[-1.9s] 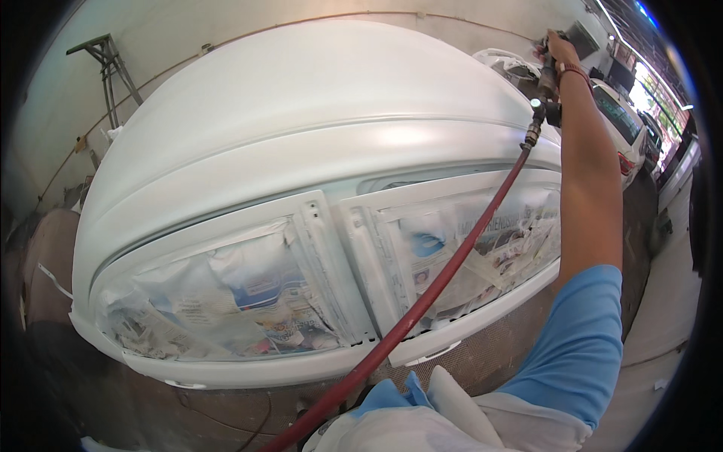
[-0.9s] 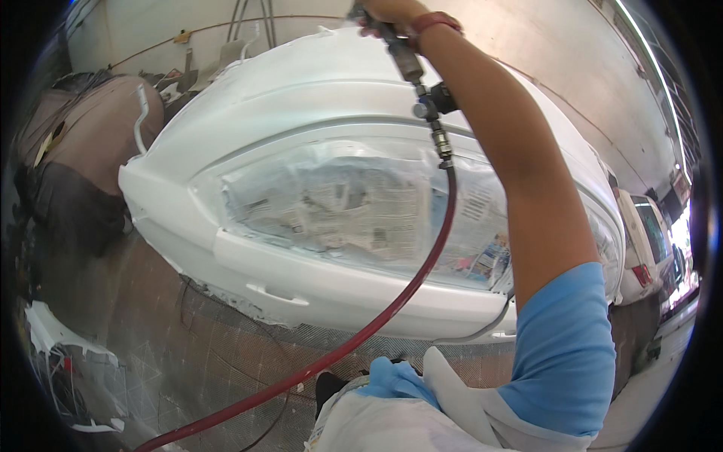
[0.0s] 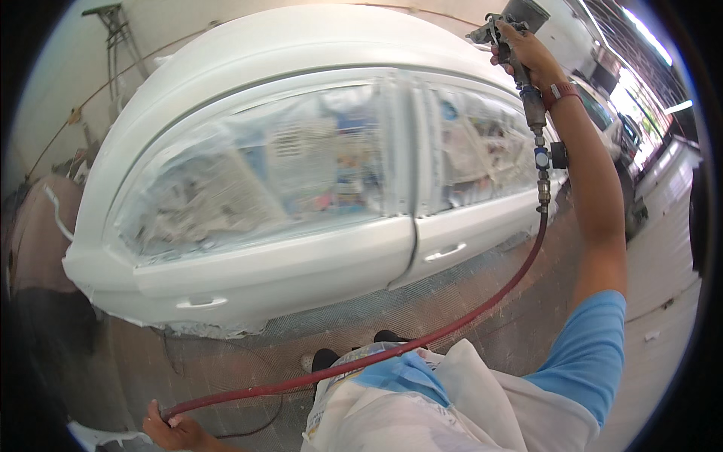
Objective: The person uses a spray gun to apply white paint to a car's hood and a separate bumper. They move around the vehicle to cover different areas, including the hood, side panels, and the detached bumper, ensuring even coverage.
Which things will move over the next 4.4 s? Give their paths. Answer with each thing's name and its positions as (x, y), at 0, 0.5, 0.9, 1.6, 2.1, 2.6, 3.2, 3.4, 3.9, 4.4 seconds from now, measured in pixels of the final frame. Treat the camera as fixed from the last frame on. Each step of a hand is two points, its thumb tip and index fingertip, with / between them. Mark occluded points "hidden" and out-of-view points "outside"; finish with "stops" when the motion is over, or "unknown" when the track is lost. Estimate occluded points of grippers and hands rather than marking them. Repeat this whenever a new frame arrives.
paint spray gun with cup: (506, 33) (588, 116) (532, 92) (568, 224) (577, 257) (575, 291) (527, 372) outside hidden hidden
red air hose: (407, 345) (459, 304) (439, 346) (537, 315) (497, 332) (501, 412) outside outside outside outside
left hand: (156, 414)/(150, 403) (317, 402)/(276, 396) (292, 391)/(280, 394) (577, 281)/(579, 266) (467, 205)/(455, 198) (583, 384)/(591, 359) outside outside outside outside
right hand: (496, 22)/(492, 33) (575, 107)/(570, 118) (533, 87)/(517, 94) (565, 226)/(556, 225) (580, 263)/(565, 259) (585, 295)/(573, 283) (541, 375)/(505, 375) outside unknown

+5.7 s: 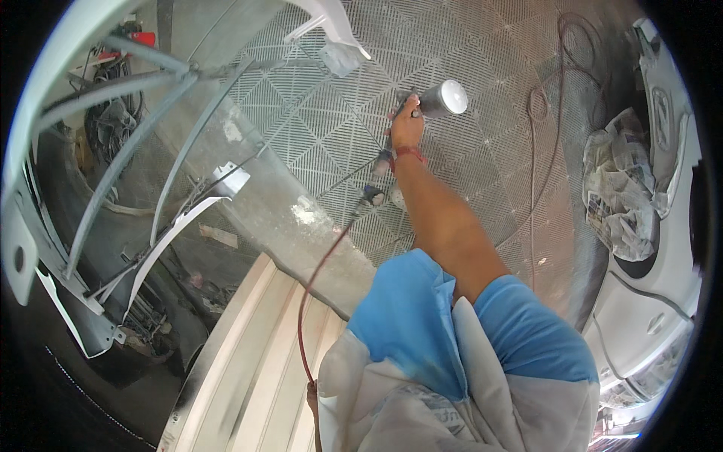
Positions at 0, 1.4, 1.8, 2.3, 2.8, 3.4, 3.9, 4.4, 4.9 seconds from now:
left hand: (316, 379)/(319, 380) (573, 66)/(546, 63) unknown

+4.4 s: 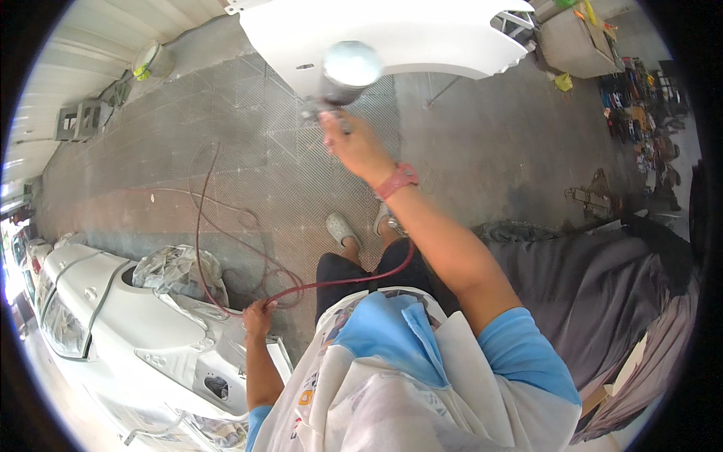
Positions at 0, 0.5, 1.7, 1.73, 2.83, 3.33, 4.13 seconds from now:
paint spray gun with cup: (333, 105) (547, 134) (339, 155) (342, 153) (506, 151) (601, 301) (582, 339)
red air hose: (352, 280) (392, 251) (340, 247) (342, 246) (371, 244) (396, 272) (400, 298)
left hand: (274, 304)/(268, 304) (306, 267)/(302, 264) (301, 272)/(297, 272) (305, 270)/(300, 270) (305, 262)/(298, 260) (300, 223)/(299, 213) (352, 250)/(347, 239)
right hand: (323, 116)/(320, 111) (550, 132)/(533, 132) (332, 158)/(334, 150) (335, 156)/(338, 150) (495, 152)/(491, 148) (601, 304)/(601, 284) (582, 345)/(583, 322)

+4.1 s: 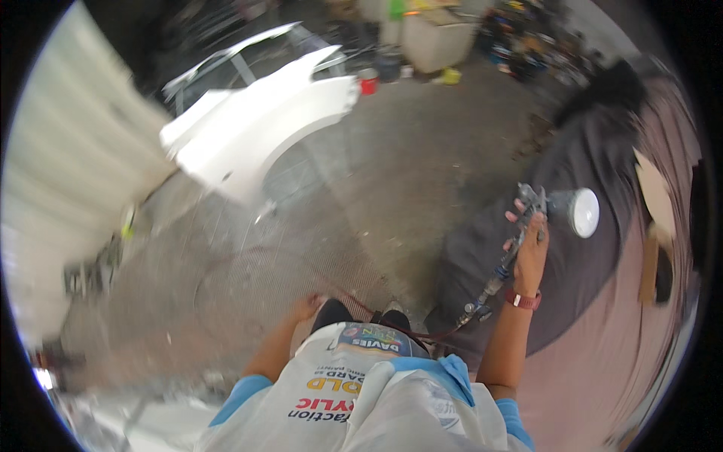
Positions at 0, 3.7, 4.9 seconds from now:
paint spray gun with cup: (538, 207) (111, 58) (140, 72)
red air hose: (390, 324) (193, 100) (187, 65)
left hand: (321, 300)/(317, 295) (234, 49)/(235, 50) (234, 57)/(239, 59)
right hand: (537, 209)/(527, 196) (106, 44)/(106, 50) (146, 66)/(144, 80)

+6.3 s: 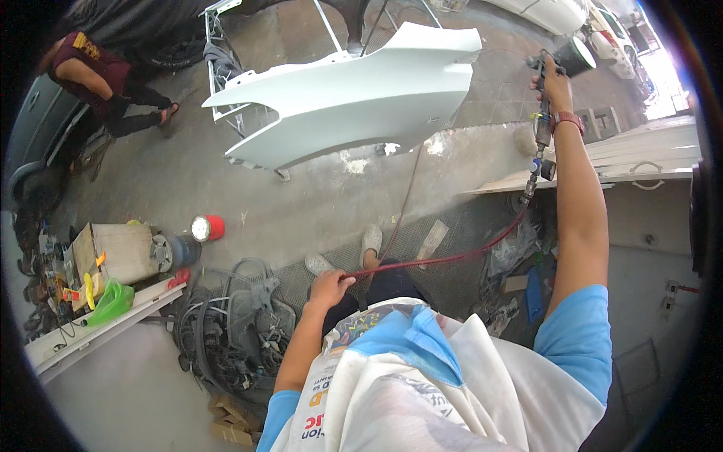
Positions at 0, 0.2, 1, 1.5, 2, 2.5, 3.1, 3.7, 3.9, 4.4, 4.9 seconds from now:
paint spray gun with cup: (550, 67) (537, 87) (444, 115) (500, 142) (276, 199) (470, 173) (359, 223) (455, 191) (428, 200) (413, 196) (408, 186)
red air hose: (443, 259) (433, 268) (400, 303) (391, 281) (326, 311) (372, 289) (322, 302) (348, 274) (367, 295) (378, 284) (333, 243)
left hand: (353, 280)/(344, 277) (340, 279)/(332, 277) (321, 309)/(314, 306) (314, 298)/(305, 298) (281, 338)/(277, 339) (306, 309)/(299, 309) (275, 330)/(270, 332) (307, 310)/(301, 311) (326, 314)/(319, 314) (357, 309)/(345, 299) (338, 291)/(322, 280)
right hand: (545, 53)/(536, 67) (525, 76)/(521, 92) (441, 117)/(434, 136) (496, 134)/(483, 150) (269, 214)/(267, 192) (469, 169)/(459, 175) (347, 231)/(347, 219) (446, 191)/(438, 197) (425, 205)/(422, 197) (410, 200)/(407, 194) (404, 184)/(398, 186)

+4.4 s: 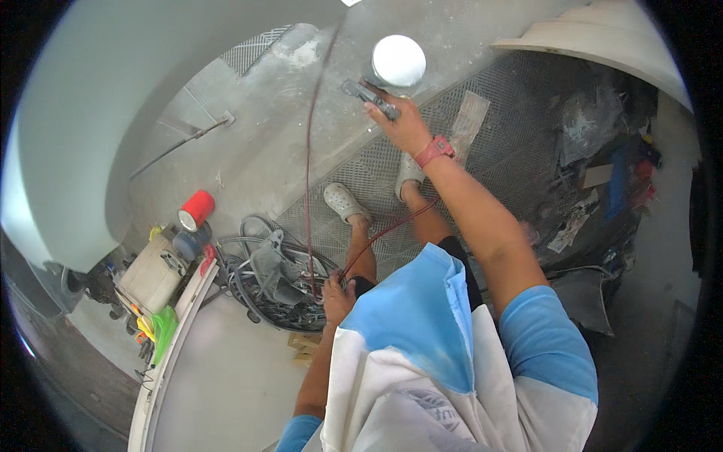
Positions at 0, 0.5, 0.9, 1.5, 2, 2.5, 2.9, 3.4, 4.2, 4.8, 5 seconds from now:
paint spray gun with cup: (376, 95) (383, 59) (330, 101) (210, 265) hidden hidden hidden hidden hidden hidden hidden
red air hose: (382, 232) (305, 187) (241, 221) (328, 276) (336, 273) (334, 296) (375, 233) (402, 213) (399, 29) outside hidden
left hand: (352, 282)/(336, 269) (324, 260)/(300, 252) (311, 269)/(286, 268) (296, 307)/(293, 307) (271, 300)/(271, 296) (274, 322)/(273, 316) (289, 315)/(289, 309) (285, 256)/(290, 254) (300, 79)/(303, 101) outside outside
right hand: (369, 110)/(365, 92) (373, 61)/(366, 65) (319, 99)/(313, 90) (212, 285)/(213, 267) unknown

